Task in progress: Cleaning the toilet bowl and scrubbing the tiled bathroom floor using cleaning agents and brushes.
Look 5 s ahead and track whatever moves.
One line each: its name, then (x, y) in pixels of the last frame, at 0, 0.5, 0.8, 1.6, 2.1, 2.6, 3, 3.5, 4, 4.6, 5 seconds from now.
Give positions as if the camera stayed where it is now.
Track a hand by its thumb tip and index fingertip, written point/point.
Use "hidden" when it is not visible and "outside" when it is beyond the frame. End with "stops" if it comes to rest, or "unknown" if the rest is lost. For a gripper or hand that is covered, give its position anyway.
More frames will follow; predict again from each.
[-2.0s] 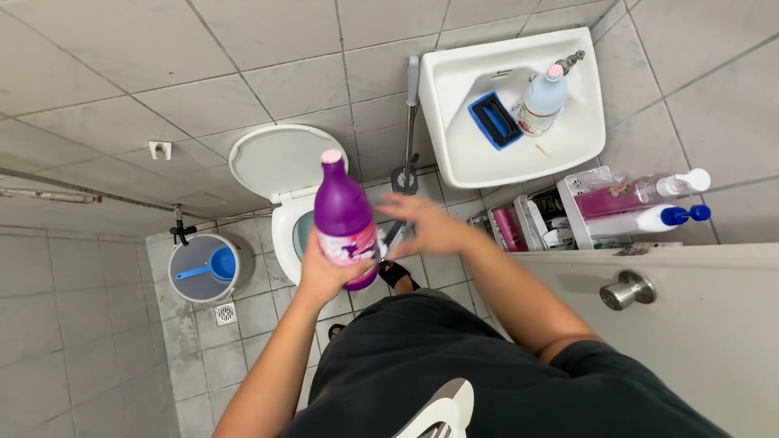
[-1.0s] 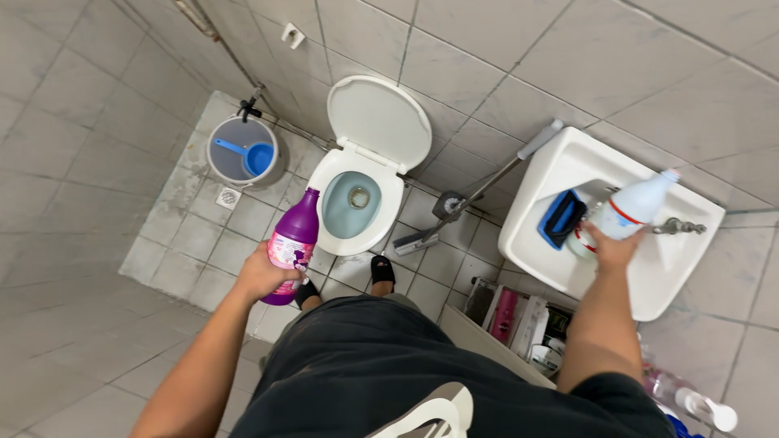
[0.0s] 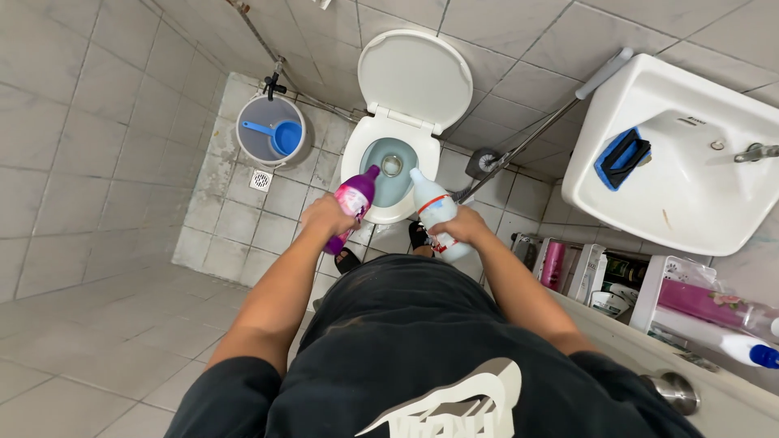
purple cleaner bottle with pink label: (352, 204) (347, 230) (364, 230) (383, 240) (385, 302) (363, 385) (361, 402) (298, 361) (221, 313) (180, 300) (159, 297)
white bleach bottle with red-striped label: (438, 215) (464, 233) (473, 233) (469, 243) (469, 301) (434, 364) (403, 358) (331, 313) (221, 260) (159, 261) (140, 261)
left hand: (359, 229)/(331, 207) (362, 249)/(328, 237) (381, 246)/(344, 239) (394, 263)/(363, 252) (403, 319)/(368, 311) (378, 386)/(365, 396) (375, 401)/(370, 406) (314, 359)/(308, 370) (233, 308)/(235, 321) (189, 299)/(196, 305) (170, 296)/(176, 307)
right hand: (432, 234)/(441, 223) (453, 244)/(466, 239) (465, 242)/(476, 237) (450, 235)/(450, 246) (453, 289)/(462, 289) (443, 351)/(445, 320) (410, 340)/(417, 310) (350, 302)/(358, 280) (262, 252)/(274, 231) (208, 257)/(229, 230) (189, 256)/(215, 236)

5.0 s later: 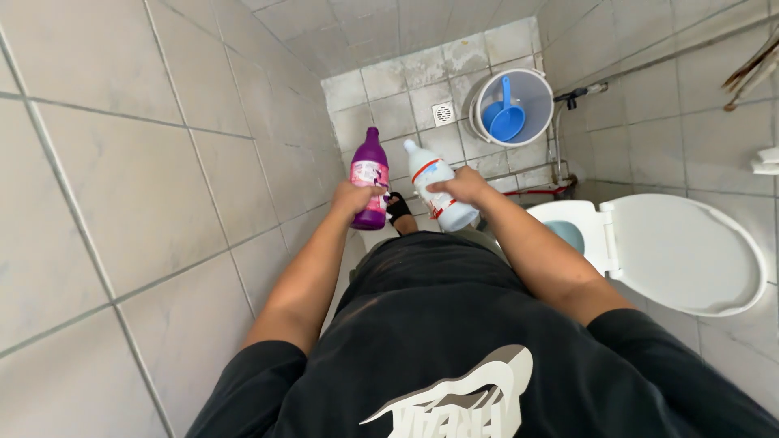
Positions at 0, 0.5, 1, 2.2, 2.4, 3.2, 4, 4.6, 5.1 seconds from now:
purple cleaner bottle with pink label: (369, 178) (435, 112) (371, 209) (393, 206) (436, 209) (492, 335) (575, 386) (554, 367) (529, 370)
white bleach bottle with red-striped label: (438, 186) (509, 146) (473, 196) (461, 242) (489, 260) (481, 399) (500, 431) (437, 372) (440, 369)
left hand: (381, 191)/(366, 194) (448, 129)/(421, 129) (386, 213)/(366, 217) (399, 219)/(384, 202) (440, 227)/(425, 207) (487, 352)/(485, 316) (570, 403)/(571, 367) (548, 369)/(558, 353) (523, 372)/(537, 362)
right hand: (431, 190)/(450, 189) (500, 144)/(515, 150) (460, 190)/(471, 194) (459, 226)/(448, 234) (494, 247)/(480, 249) (492, 393)/(479, 383) (514, 432)/(495, 421) (454, 378)/(437, 360) (453, 371)/(430, 367)

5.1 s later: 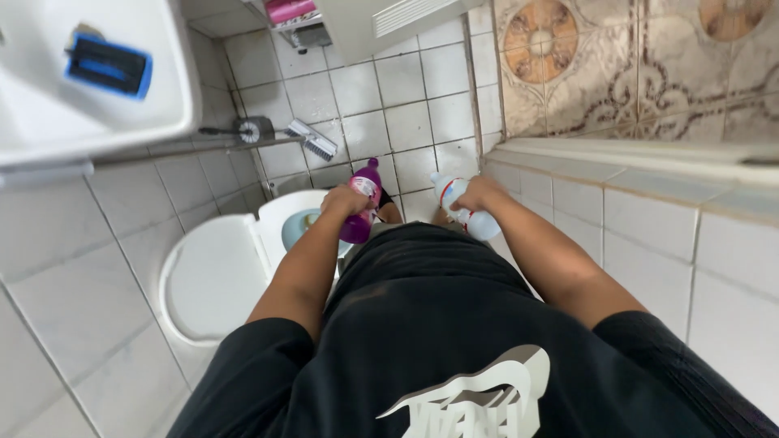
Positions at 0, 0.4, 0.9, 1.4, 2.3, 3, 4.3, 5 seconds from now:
purple cleaner bottle with pink label: (363, 197) (333, 232) (346, 229) (388, 192) (406, 234) (394, 259) (421, 321) (424, 360)
white bleach bottle with red-striped label: (464, 206) (427, 168) (463, 182) (515, 221) (513, 213) (496, 240) (504, 301) (497, 330)
left hand: (375, 206)/(350, 197) (344, 231)/(325, 243) (360, 229)/(337, 238) (401, 205)/(366, 192) (424, 243)/(392, 243) (408, 269)/(376, 263) (432, 326)/(419, 324) (435, 366)/(423, 363)
right hand: (452, 210)/(471, 199) (419, 178)/(436, 158) (453, 190)/(467, 174) (503, 218)/(520, 219) (502, 214)/(515, 210) (485, 243)/(496, 234) (496, 303)/(505, 295) (491, 333)/(503, 321)

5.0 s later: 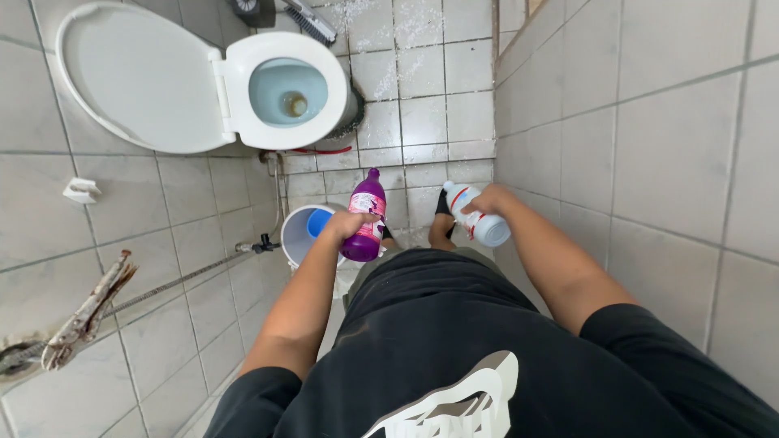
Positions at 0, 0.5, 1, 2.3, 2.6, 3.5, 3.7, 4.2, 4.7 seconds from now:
purple cleaner bottle with pink label: (365, 214) (314, 251) (299, 237) (369, 204) (355, 219) (317, 266) (318, 261) (345, 258) (361, 293)
white bleach bottle with red-striped label: (473, 214) (406, 231) (478, 259) (500, 237) (498, 241) (442, 255) (470, 277) (484, 308) (506, 292)
left hand: (376, 218)/(367, 224) (321, 254)/(318, 258) (307, 242)/(303, 245) (380, 209)/(357, 214) (368, 224)/(357, 231) (324, 273)/(319, 273) (325, 269)/(320, 268) (353, 268)/(341, 265) (370, 304)/(358, 302)
right hand: (463, 213)/(483, 208) (394, 231)/(413, 218) (468, 246)/(463, 255) (487, 227)/(487, 236) (484, 234)/(485, 242) (426, 253)/(435, 258) (455, 267)/(457, 279) (471, 299)/(482, 306) (496, 291)/(511, 286)

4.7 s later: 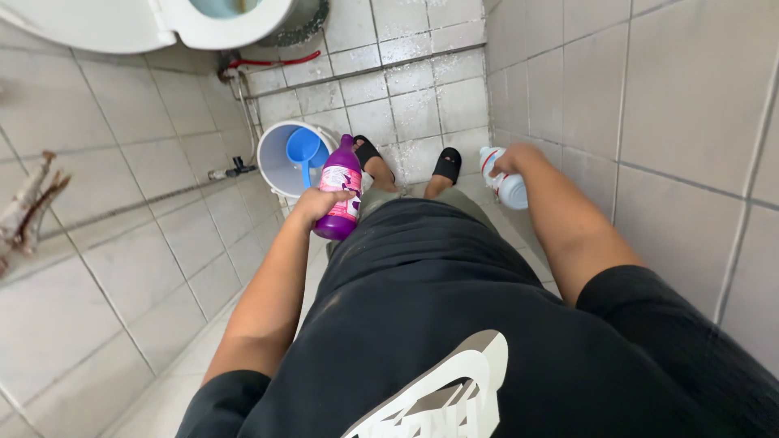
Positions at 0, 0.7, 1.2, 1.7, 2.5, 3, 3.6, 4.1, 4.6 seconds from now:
purple cleaner bottle with pink label: (340, 187) (313, 175) (298, 160) (265, 150) outside outside outside outside outside
white bleach bottle with red-striped label: (503, 178) (496, 189) (431, 166) (337, 103) outside outside outside outside outside
left hand: (350, 196)/(338, 200) (322, 182)/(313, 187) (306, 164)/(300, 169) (272, 149)/(277, 155) outside outside outside outside outside
right hand: (491, 176)/(507, 171) (482, 188)/(501, 181) (420, 170)/(441, 159) (324, 111)/(349, 91) outside outside outside outside outside

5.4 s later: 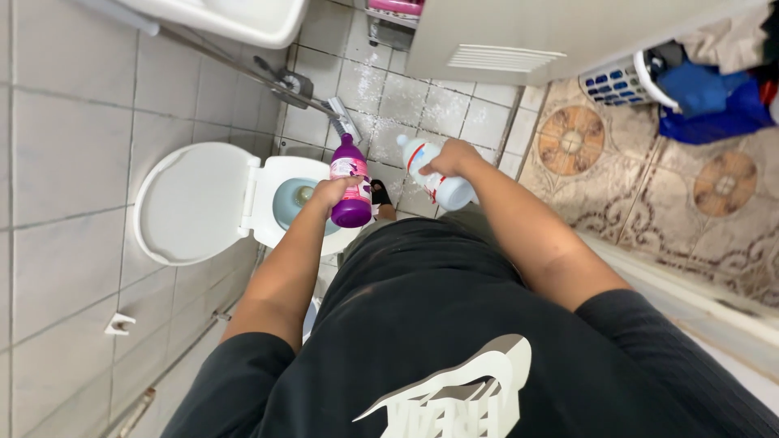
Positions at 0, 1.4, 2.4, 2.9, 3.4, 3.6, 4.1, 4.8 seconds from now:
purple cleaner bottle with pink label: (349, 180) (399, 139) outside outside outside outside outside hidden
white bleach bottle with red-striped label: (433, 172) (483, 83) hidden hidden hidden hidden hidden hidden
long-handled grey floor scrub brush: (231, 63) (231, 63) (231, 63) (231, 63) (240, 74) (281, 108) (384, 132) (494, 95)
left hand: (359, 179)/(350, 185) (412, 127)/(405, 144) outside unknown
right hand: (423, 174)/(444, 166) (478, 86)/(492, 79) unknown

